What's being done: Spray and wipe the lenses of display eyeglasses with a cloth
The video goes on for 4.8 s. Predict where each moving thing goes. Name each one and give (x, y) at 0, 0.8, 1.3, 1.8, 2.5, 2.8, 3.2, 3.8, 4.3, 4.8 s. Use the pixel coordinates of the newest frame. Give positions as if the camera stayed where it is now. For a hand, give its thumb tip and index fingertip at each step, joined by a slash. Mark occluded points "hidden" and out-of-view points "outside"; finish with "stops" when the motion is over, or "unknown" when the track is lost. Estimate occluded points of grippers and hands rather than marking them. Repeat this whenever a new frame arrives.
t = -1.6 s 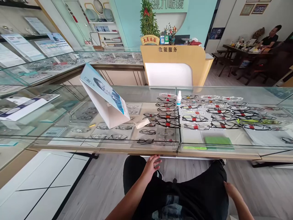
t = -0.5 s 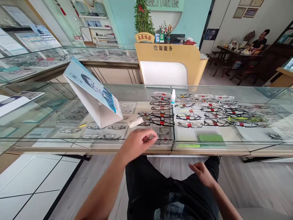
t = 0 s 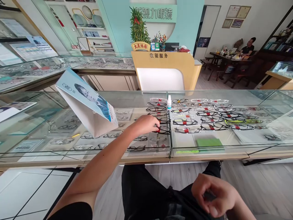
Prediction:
black-framed eyeglasses: (159, 131) (166, 102) (165, 103) (165, 103) (163, 102) (162, 102) (161, 101) (161, 101) (159, 99) (159, 99)
left hand: (156, 130)/(157, 131) (165, 100)/(161, 105) (166, 100)/(161, 104) (165, 99)/(161, 104) (164, 98)/(161, 103) (163, 98)/(161, 103) (162, 97)/(160, 103) (162, 97)/(159, 102) (160, 95)/(157, 100) (158, 94)/(158, 100)
right hand: outside/(212, 213) (174, 95)/(174, 105) (176, 95)/(175, 99) (171, 107)/(172, 97) (168, 104)/(171, 101) (168, 104)/(169, 103) (163, 103)/(165, 105) (166, 102)/(168, 105) (173, 98)/(173, 100) (167, 99)/(169, 101)

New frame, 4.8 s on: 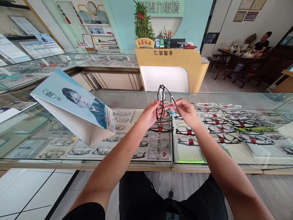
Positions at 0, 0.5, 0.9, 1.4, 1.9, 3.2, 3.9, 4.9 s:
black-framed eyeglasses: (162, 103) (165, 106) (167, 108) (167, 106) (169, 108) (168, 105) (177, 101) (178, 102)
left hand: (161, 100)/(160, 105) (165, 105)/(163, 109) (168, 108)/(165, 112) (167, 106)/(164, 110) (170, 108)/(165, 112) (170, 108)/(164, 111) (165, 105)/(166, 106) (166, 109)/(164, 110)
right hand: (171, 107)/(174, 108) (183, 99)/(176, 108) (194, 91)/(179, 107) (178, 101)/(177, 109) (166, 108)/(174, 111) (163, 117)/(164, 111) (172, 107)/(171, 107) (180, 103)/(175, 105)

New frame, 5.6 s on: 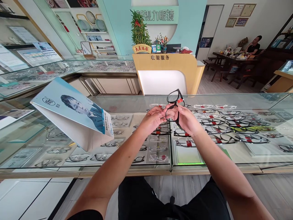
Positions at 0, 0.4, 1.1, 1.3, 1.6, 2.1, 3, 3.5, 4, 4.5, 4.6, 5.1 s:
black-framed eyeglasses: (174, 106) (175, 105) (173, 110) (171, 112) (173, 110) (186, 109) (191, 105) (207, 99) (212, 96) (211, 97) (210, 98) (200, 99)
small white spray bottle: (171, 114) (171, 114) (171, 114) (171, 114) (171, 114) (171, 114) (171, 114) (170, 110) (162, 104) (149, 105) (150, 106) (154, 112)
cream cleaning cloth: hidden hidden hidden (130, 143) (131, 140) (157, 124) (158, 109) (156, 111) (153, 113) (151, 115) (152, 118) (155, 124)
left hand: (163, 112)/(161, 113) (162, 114)/(161, 114) (154, 119)/(153, 120) (137, 137)/(135, 134) (131, 144)/(132, 140) (157, 123)/(162, 121) (160, 106)/(157, 112) (174, 112)/(169, 106) (166, 101)/(162, 102) (156, 108)/(148, 103) (158, 108)/(151, 104) (160, 118)/(154, 113)
right hand: (175, 107)/(170, 109) (178, 105)/(171, 109) (177, 109)/(166, 113) (174, 113)/(164, 117) (175, 108)/(166, 116) (177, 103)/(174, 111) (190, 101)/(183, 110) (210, 93)/(204, 99) (216, 90)/(215, 103) (217, 90)/(210, 101) (216, 90)/(208, 98) (204, 90)/(199, 103)

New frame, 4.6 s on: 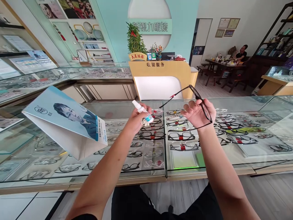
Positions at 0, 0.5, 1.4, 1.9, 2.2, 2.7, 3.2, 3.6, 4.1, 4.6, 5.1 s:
black-framed eyeglasses: (199, 103) (190, 104) (158, 120) (156, 122) (161, 117) (166, 113) (169, 111) stops
small white spray bottle: (143, 112) (144, 118) (142, 117) (143, 118) (146, 117) (154, 117) (131, 107) (132, 113) stops
cream cleaning cloth: (146, 123) (148, 129) hidden hidden hidden hidden hidden hidden hidden (145, 115) (158, 124)
left hand: (151, 114)/(145, 109) (153, 123)/(148, 118) (144, 108)/(148, 122) (148, 109)/(149, 122) (151, 112)/(150, 123) (159, 116)/(154, 126) (137, 109)/(135, 107) (137, 113)/(135, 113) (122, 112)/(114, 105) (145, 105)/(149, 103) (158, 113)/(159, 114)
right hand: (204, 95)/(197, 103) (193, 96)/(189, 107) (158, 118)/(153, 125) (156, 121)/(150, 129) (162, 114)/(156, 123) (166, 110)/(159, 118) (170, 107)/(163, 117) (168, 109)/(161, 118) (168, 109)/(161, 118) (170, 108)/(161, 117) (169, 109)/(162, 116)

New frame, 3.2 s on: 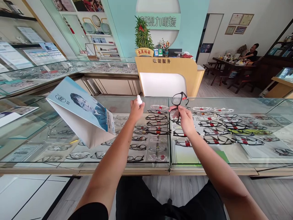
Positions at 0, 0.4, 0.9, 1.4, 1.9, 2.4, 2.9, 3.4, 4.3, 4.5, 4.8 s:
black-framed eyeglasses: (177, 107) (176, 107) (175, 108) (177, 106) (176, 106) (174, 108) (174, 107) (170, 109) stops
small white spray bottle: (139, 101) (139, 107) stops
cream cleaning cloth: hidden hidden hidden (153, 109) (165, 119) stops
left hand: (143, 104)/(141, 102) (143, 108)/(141, 108) (129, 106)/(122, 98) (154, 99)/(157, 98) (165, 109)/(165, 109) (168, 113)/(168, 113) (170, 114)/(167, 117) (172, 117)/(171, 114) (176, 120)/(174, 114) (177, 122)/(174, 116) (176, 118)/(173, 114)
right hand: (179, 103)/(170, 112) (177, 104)/(168, 113) (177, 105)/(168, 113) (179, 103)/(169, 112) (177, 104)/(169, 111) (175, 105)/(166, 112) (175, 106)/(166, 112) (172, 108)/(163, 113) (175, 107)/(166, 111) (174, 108)/(166, 111) (172, 109)/(164, 112)

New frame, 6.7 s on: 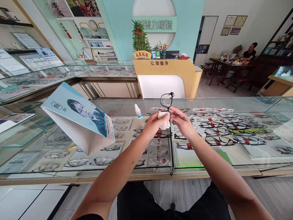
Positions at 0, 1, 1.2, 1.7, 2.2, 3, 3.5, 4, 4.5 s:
left hand: (170, 114)/(168, 116) (172, 120)/(169, 119) (172, 121)/(170, 118) (172, 123)/(173, 120) (171, 121)/(172, 118) (175, 121)/(173, 120) (169, 114)/(170, 116) (176, 122)/(172, 115) (176, 122)/(165, 115)
right hand: (171, 116)/(168, 108) (172, 117)/(170, 112) (172, 117)/(171, 113) (174, 116)/(173, 112) (174, 116)/(173, 112) (172, 117)/(173, 113) (171, 116)/(172, 112) (172, 113)/(172, 112) (165, 117)/(172, 123)

